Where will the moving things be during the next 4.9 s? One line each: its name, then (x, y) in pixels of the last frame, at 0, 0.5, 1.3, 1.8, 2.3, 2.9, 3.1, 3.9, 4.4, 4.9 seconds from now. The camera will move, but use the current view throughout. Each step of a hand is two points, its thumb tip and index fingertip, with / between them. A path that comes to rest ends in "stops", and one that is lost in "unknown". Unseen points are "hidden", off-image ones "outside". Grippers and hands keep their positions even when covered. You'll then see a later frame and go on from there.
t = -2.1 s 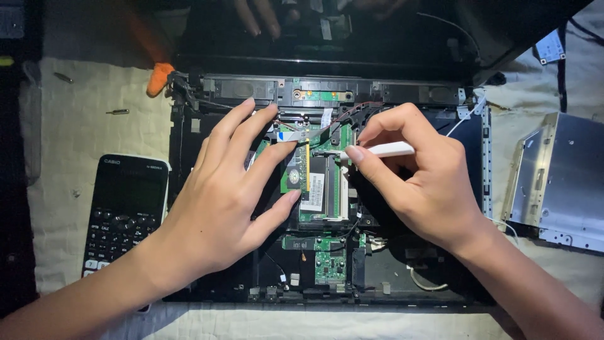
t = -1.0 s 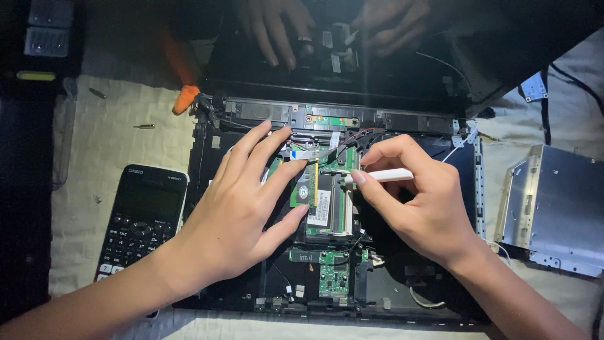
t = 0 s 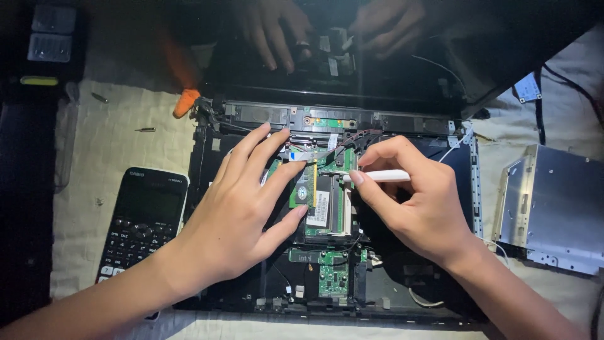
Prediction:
white precision screwdriver: (375, 177) (375, 177) (374, 176) (373, 177) (371, 179) (344, 181) (337, 181) (332, 180) stops
right hand: (354, 177)/(365, 171) (353, 178)/(364, 171) (353, 178)/(364, 170) (352, 178)/(361, 170) (349, 180)/(359, 172) (344, 189)/(346, 184) (335, 194)/(344, 191) (341, 193)/(331, 189) (333, 194)/(336, 193) (333, 194)/(335, 191)

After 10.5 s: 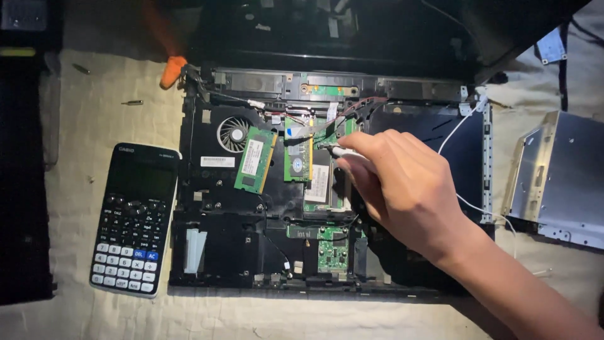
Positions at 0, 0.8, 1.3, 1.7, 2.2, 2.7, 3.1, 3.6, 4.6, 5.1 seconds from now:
white precision screwdriver: (349, 154) (349, 157) (338, 151) (335, 148) (336, 152) (364, 155) (392, 133) (383, 135) (336, 105) (335, 107)
right hand: (344, 161)/(344, 144) (348, 160)/(345, 144) (348, 162)/(342, 151) (342, 158)/(341, 154) (348, 161)/(342, 152) (351, 156)/(354, 148) (371, 130)/(372, 136) (368, 131)/(368, 134) (335, 106)/(323, 91) (328, 119)/(334, 99)

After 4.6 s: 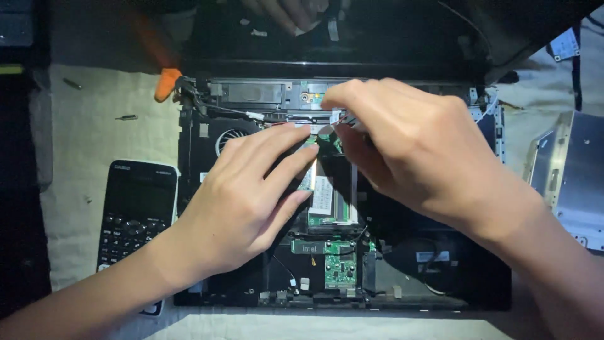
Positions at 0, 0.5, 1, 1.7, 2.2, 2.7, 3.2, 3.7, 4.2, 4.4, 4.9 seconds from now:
white precision screwdriver: (347, 119) (346, 120) (358, 109) (377, 92) (367, 96) (427, 88) (438, 225) (381, 191) hidden hidden hidden
green RAM stick with round sticker: (308, 170) (310, 170) (310, 172) (312, 169) (310, 175) (314, 175) (315, 173) (313, 173) (308, 174) (306, 166) (306, 157)
left hand: (307, 191)/(313, 148) (306, 193)/(316, 149) (303, 192)/(315, 149) (306, 192)/(319, 148) (312, 199)/(317, 152) (309, 197)/(318, 148) (311, 192)/(322, 146) (311, 193)/(319, 149) (309, 193)/(315, 147) (309, 193)/(308, 132) (311, 184)/(304, 128)
right hand: (346, 120)/(334, 106) (339, 133)/(345, 113) (350, 134)/(333, 114) (386, 90)/(373, 57) (379, 96)/(352, 70) (396, 92)/(403, 61) (433, 237)/(428, 224) (394, 190)/(398, 196) (379, 191)/(349, 170) (364, 186)/(363, 186) (378, 183)/(368, 176)

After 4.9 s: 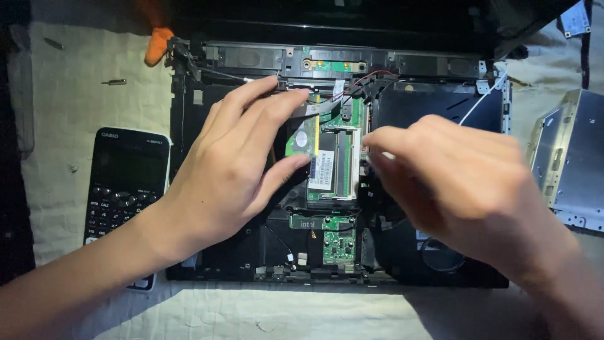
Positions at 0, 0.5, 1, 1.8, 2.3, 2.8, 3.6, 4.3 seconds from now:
white precision screwdriver: hidden (400, 137) (398, 141) (388, 149) (391, 145) (422, 132) (416, 135) (412, 137)
green RAM stick with round sticker: (303, 128) (266, 109) (300, 146) (328, 180) (317, 168) (323, 170) stops
left hand: (306, 159)/(301, 97) (246, 74)/(260, 99) (273, 106)/(290, 138) (317, 193)/(336, 113) (309, 160)/(310, 121) (322, 163)/(319, 107) (332, 174)/(331, 116) (321, 179)/(325, 113)
right hand: (378, 155)/(367, 147) (389, 123)/(391, 122) (385, 128)/(387, 123) (368, 143)/(372, 128) (378, 135)/(382, 127) (409, 116)/(416, 104) (403, 119)/(409, 106) (397, 123)/(403, 110)

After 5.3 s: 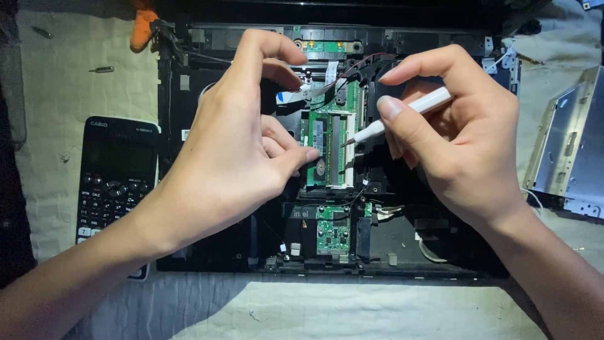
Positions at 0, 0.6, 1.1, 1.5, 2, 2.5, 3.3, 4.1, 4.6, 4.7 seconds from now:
white precision screwdriver: (398, 116) (401, 118) (408, 120) (410, 120) (410, 119) (407, 120) (402, 126) stops
green RAM stick with round sticker: (318, 149) (321, 149) (331, 158) (323, 144) stops
left hand: (310, 155)/(298, 72) (318, 151)/(322, 111) (320, 131)/(336, 133) (314, 157)/(318, 138) (295, 204)/(304, 158) (295, 225)/(308, 162) (297, 247)/(315, 152) (318, 244)/(314, 150) (310, 235)/(313, 149) (305, 235)/(315, 148)
right hand: (384, 101)/(389, 81) (385, 101)/(393, 81) (391, 102)/(400, 86) (395, 101)/(404, 85) (394, 99)/(404, 83) (390, 101)/(399, 85) (383, 111)/(393, 93) (381, 112)/(389, 92) stops

